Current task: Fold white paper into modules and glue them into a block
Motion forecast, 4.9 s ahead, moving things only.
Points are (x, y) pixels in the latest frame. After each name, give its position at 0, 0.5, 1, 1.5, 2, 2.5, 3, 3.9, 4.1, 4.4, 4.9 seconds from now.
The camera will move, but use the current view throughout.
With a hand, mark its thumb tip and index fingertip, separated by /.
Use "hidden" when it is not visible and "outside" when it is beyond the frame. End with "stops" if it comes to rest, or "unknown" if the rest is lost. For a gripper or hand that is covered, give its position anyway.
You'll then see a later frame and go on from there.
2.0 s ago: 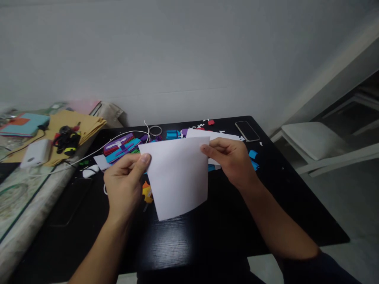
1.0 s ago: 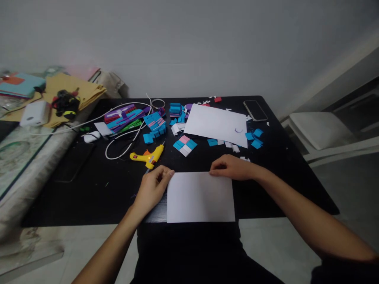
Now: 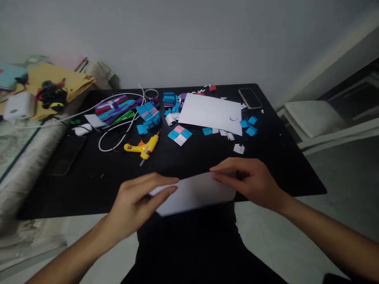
white paper sheet: (194, 192) (191, 176) (191, 173) (190, 169) (191, 170) (190, 169) (189, 170) (187, 171) (188, 170) stops
left hand: (171, 193)/(179, 183) (177, 157)/(179, 156) (177, 155)/(180, 154) (184, 171)/(185, 158) (186, 173)/(186, 158) (186, 172)/(185, 158) (188, 191)/(199, 181) (164, 201)/(170, 192) (185, 201)/(192, 189) stops
right hand: (214, 179)/(209, 172) (201, 152)/(197, 151) (201, 150)/(197, 149) (198, 178)/(188, 177) (233, 195)/(219, 185) (200, 167)/(195, 153) (195, 165)/(191, 150) (194, 166)/(190, 149) (194, 165)/(190, 150) (194, 176)/(191, 178) (200, 188)/(199, 192)

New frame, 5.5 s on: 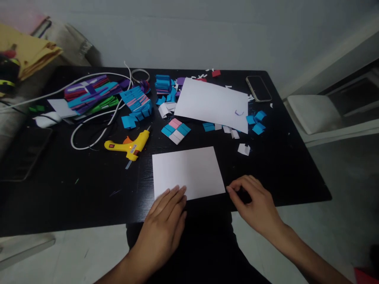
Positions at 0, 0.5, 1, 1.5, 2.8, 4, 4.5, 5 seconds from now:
left hand: (182, 212)/(190, 199) (187, 197)/(185, 200) (166, 201)/(162, 206) (149, 202)/(147, 200) (183, 199)/(191, 186) stops
right hand: (229, 187)/(229, 193) (201, 190)/(202, 193) (201, 190)/(202, 194) (201, 190)/(202, 194) (223, 170)/(219, 164) (210, 163)/(204, 149) stops

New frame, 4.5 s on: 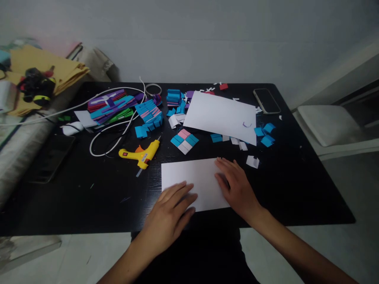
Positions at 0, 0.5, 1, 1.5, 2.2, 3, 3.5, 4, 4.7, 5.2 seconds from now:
white paper sheet: (197, 185) (197, 184) (197, 185) (197, 185) (197, 184) (195, 187) (209, 188) (201, 179) (213, 247) (211, 236)
right hand: (218, 175)/(214, 161) (218, 175)/(214, 162) (218, 175)/(213, 162) (218, 175)/(213, 162) (218, 175)/(213, 161) (220, 179)/(221, 162) (250, 169)/(244, 157) (238, 192)/(231, 167) (248, 193)/(240, 191) (196, 198)/(195, 198)

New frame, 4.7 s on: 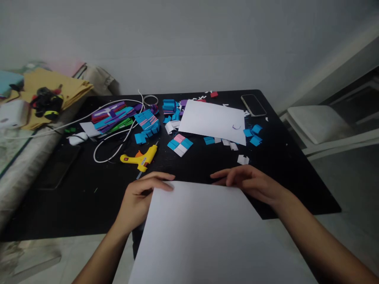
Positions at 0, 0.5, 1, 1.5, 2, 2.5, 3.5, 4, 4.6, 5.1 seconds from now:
white paper sheet: (204, 233) (204, 226) (192, 219) (203, 195) (194, 202) (193, 199) (189, 202) (188, 201) (191, 201) (196, 200)
left hand: (166, 188)/(172, 190) (163, 197)/(178, 198) (178, 189)/(177, 195) (164, 181)/(162, 188) (194, 202)/(196, 181) (195, 199)/(195, 180) (173, 202)/(172, 181) (173, 203)/(172, 182) (173, 203)/(172, 181) (199, 200)/(199, 180)
right hand: (234, 186)/(228, 184) (190, 193)/(190, 195) (194, 191)/(194, 195) (218, 174)/(218, 179) (211, 174)/(212, 179) (201, 188)/(191, 179) (203, 179)/(200, 177) (189, 174)/(192, 181) (223, 165)/(229, 175) (202, 181)/(198, 182)

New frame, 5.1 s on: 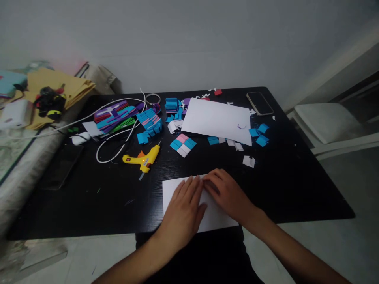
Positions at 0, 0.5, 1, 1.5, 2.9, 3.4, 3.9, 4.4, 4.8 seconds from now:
white paper sheet: (199, 203) (198, 205) (198, 198) (201, 197) (224, 214) (201, 210) (205, 193) (199, 203) (199, 205)
left hand: (202, 202)/(203, 182) (181, 210)/(179, 187) (199, 219)/(201, 222) (194, 235)/(207, 224) (196, 199)/(191, 199) (177, 197)/(173, 205) (170, 193)/(163, 181) (193, 197)/(193, 170) (193, 197)/(193, 171)
right hand: (206, 183)/(202, 184) (206, 181)/(201, 181) (232, 168)/(226, 167) (229, 176)/(224, 173) (216, 175)/(202, 187) (223, 173)/(219, 165) (220, 176)/(216, 159) (202, 188)/(195, 170) (202, 185)/(194, 167)

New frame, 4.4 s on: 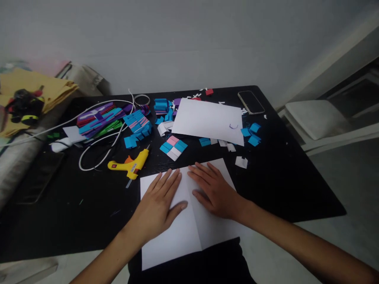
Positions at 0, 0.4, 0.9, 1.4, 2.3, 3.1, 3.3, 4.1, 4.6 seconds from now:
white paper sheet: (191, 210) (190, 212) (190, 210) (191, 211) (191, 211) (191, 197) (192, 197) (190, 198) (169, 197)
right hand: (194, 193)/(186, 174) (194, 190)/(186, 171) (195, 191)/(185, 169) (194, 190)/(185, 169) (194, 191)/(187, 169) (195, 189)/(190, 170) (196, 187)/(191, 168) (197, 187)/(192, 167) (200, 192)/(195, 170)

